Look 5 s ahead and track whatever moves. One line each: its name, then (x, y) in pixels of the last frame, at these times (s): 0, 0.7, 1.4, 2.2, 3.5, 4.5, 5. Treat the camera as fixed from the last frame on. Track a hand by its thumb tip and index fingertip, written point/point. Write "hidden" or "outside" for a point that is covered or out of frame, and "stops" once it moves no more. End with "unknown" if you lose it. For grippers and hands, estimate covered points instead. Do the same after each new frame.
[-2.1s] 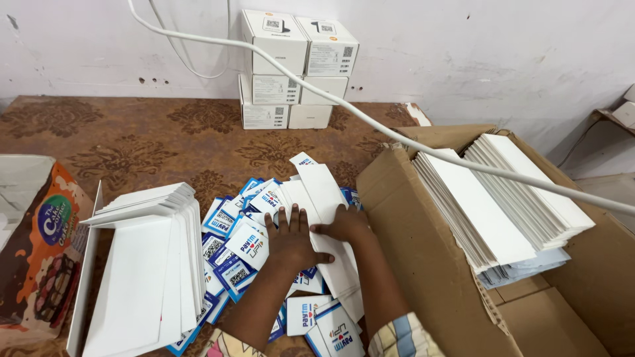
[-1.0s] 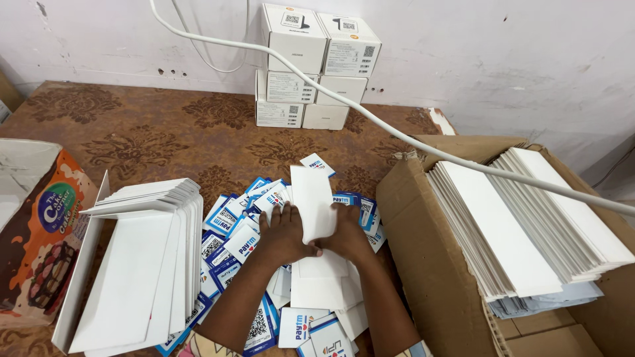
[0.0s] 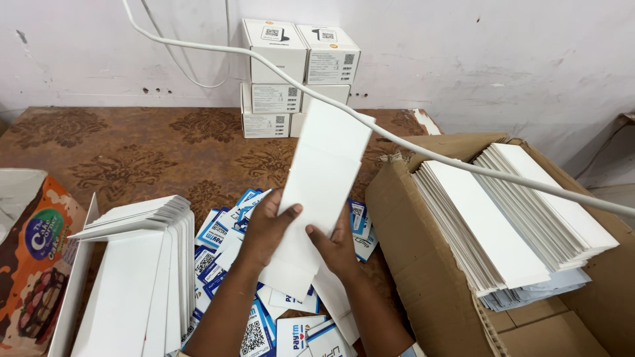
bunch of white rectangular sheets: (317, 196) (246, 159) (203, 168) (481, 204) (487, 226) stops
bunch of white rectangular sheets: (331, 286) (331, 286) (331, 286) (331, 286) (320, 256) (308, 248) (305, 247)
left hand: (301, 204)/(301, 190) (282, 193)/(274, 173) (239, 195)/(232, 168) (319, 222)/(330, 196) (314, 294)/(307, 238) (293, 250)/(263, 215) (295, 248)/(259, 204)
right hand: (307, 226)/(324, 197) (356, 200)/(326, 193) (271, 248)/(300, 155) (495, 249)/(541, 194) (351, 299)/(349, 238) (325, 312)/(326, 255) (310, 314)/(328, 259)

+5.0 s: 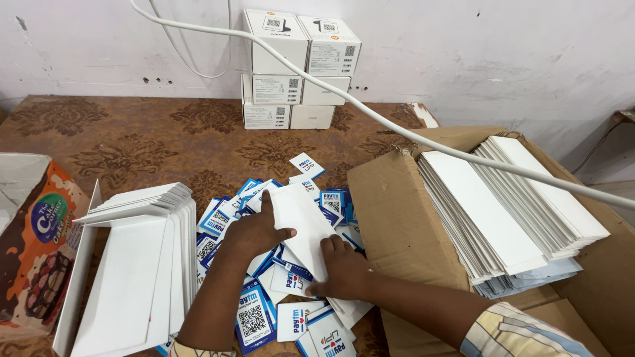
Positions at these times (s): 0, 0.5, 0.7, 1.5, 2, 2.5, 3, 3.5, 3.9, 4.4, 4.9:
bunch of white rectangular sheets: (306, 230) (304, 233) (305, 232) (321, 175) (325, 188) (285, 166) (469, 162) (475, 203) (479, 204) (480, 211) (480, 211)
bunch of white rectangular sheets: hidden hidden hidden (329, 275) (329, 275) (329, 275) (329, 275) (329, 275) (329, 275) (329, 275) (307, 242)
left hand: (295, 233)/(260, 190) (295, 236)/(266, 201) (296, 235)/(267, 201) (320, 200)/(303, 166) (313, 195)/(311, 175) (291, 184)/(282, 166) (326, 203)/(334, 183) (317, 196)/(326, 184) (300, 183)/(310, 173) (307, 250)/(298, 215) (291, 242)/(284, 211)
right hand: (309, 296)/(327, 244) (309, 284)/(328, 229) (315, 290)/(329, 230) (344, 212)/(345, 179) (329, 221)/(340, 183) (306, 245)/(342, 167) (463, 201)/(502, 146) (468, 225)/(508, 196) (465, 225)/(495, 194) (425, 211)/(452, 159) (318, 296)/(333, 235)

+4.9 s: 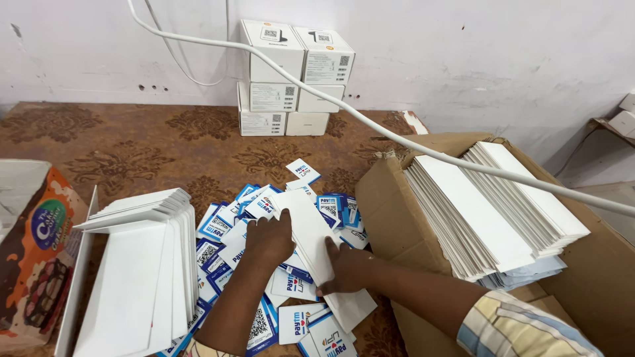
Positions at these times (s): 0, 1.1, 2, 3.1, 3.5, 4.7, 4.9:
bunch of white rectangular sheets: (313, 238) (310, 188) (308, 169) (466, 204) (464, 204) (476, 211) (476, 211)
thin bunch of white rectangular sheets: hidden (343, 279) (343, 279) (343, 279) (331, 268) (384, 180) (513, 161)
left hand: (291, 245)/(284, 214) (304, 197)/(280, 174) (311, 195)/(304, 171) (309, 203)/(298, 182) (303, 236)/(278, 204) (297, 196)/(292, 163) (312, 197)/(312, 169)
right hand: (319, 297)/(332, 238) (326, 237)/(352, 190) (323, 250)/(353, 174) (455, 219)/(493, 198) (447, 219)/(484, 186) (429, 243)/(433, 175) (515, 204)/(550, 175)

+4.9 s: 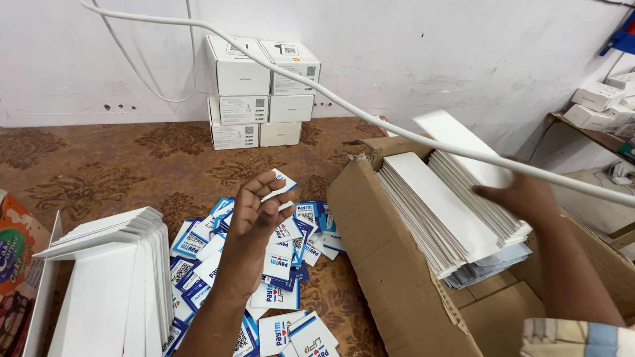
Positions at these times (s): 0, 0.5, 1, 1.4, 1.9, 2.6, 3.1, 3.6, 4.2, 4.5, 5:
thin bunch of white rectangular sheets: (466, 154) (491, 180) (488, 181) (489, 179) (458, 184) stops
stack of white L-shaped stands: (114, 285) (114, 285) (114, 285) (114, 285) (114, 285) (114, 285) (114, 285) (111, 307) (130, 298) (130, 297) (155, 294)
left hand: (272, 203)/(274, 177) (264, 196)/(275, 177) (266, 198)/(277, 180) (282, 212)/(292, 193) (242, 261)/(234, 236) (254, 303)/(243, 270) (257, 291)/(247, 258) (164, 269)/(137, 230) (121, 252)/(135, 216) (122, 251)/(127, 218) (141, 245)/(143, 217)
right hand: (474, 194)/(503, 165) (502, 202)/(536, 209) (494, 203)/(548, 199) (495, 204)/(537, 193) (393, 212)/(382, 173) (265, 235)/(275, 208) (260, 230)/(272, 210) stops

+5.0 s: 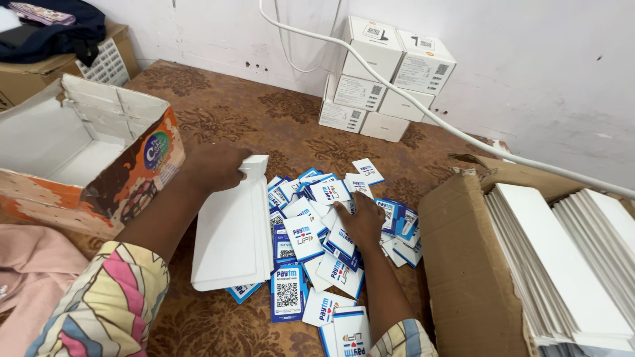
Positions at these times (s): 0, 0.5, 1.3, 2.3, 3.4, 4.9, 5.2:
stack of white L-shaped stands: (234, 224) (269, 216) (346, 231) (343, 230) stops
white L-shaped stand: hidden hidden (187, 217) (193, 215) (601, 179) hidden hidden
open orange cake box: (75, 157) (75, 157) (75, 157) (75, 157) (75, 157) (141, 186) (153, 189)
left hand: (240, 177)/(249, 155) (290, 158)/(290, 145) (233, 203)/(195, 172) (225, 209)/(209, 187) (323, 177)/(296, 132) (206, 196)/(213, 190) (284, 209)/(280, 169)
right hand: (336, 206)/(354, 194) (338, 203)/(355, 194) (351, 201)/(360, 182) (351, 200)/(357, 188) (584, 208)/(591, 189) (375, 256)/(385, 223) (368, 186)/(380, 172)

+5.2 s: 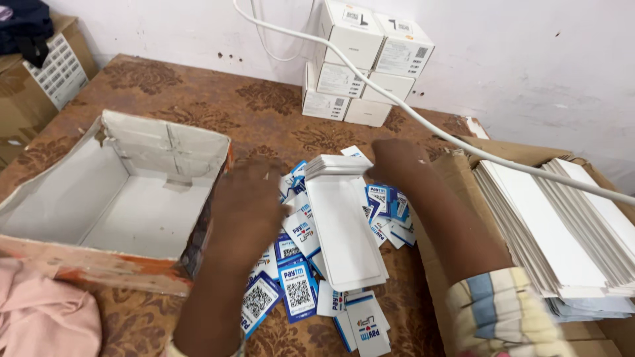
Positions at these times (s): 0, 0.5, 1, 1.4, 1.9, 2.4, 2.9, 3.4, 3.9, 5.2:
white L-shaped stand: (346, 230) (348, 225) (353, 230) (348, 239) (368, 217) (376, 199) outside outside (590, 347) (599, 345)
left hand: (288, 210)/(280, 168) (324, 221)/(322, 163) (324, 189)/(322, 173) (330, 186)/(325, 182) (321, 168)/(340, 137) (323, 164)/(313, 161) (388, 251)/(390, 197) (382, 240)/(385, 197) (362, 236)/(365, 198) (349, 236)/(348, 203)
right hand: (366, 177)/(376, 161) (349, 179)/(351, 165) (360, 185)/(365, 170) (356, 181)/(370, 169) (356, 208)/(380, 160) (359, 258)/(375, 152) outside (610, 355)/outside outside/(574, 345) outside/(557, 322)

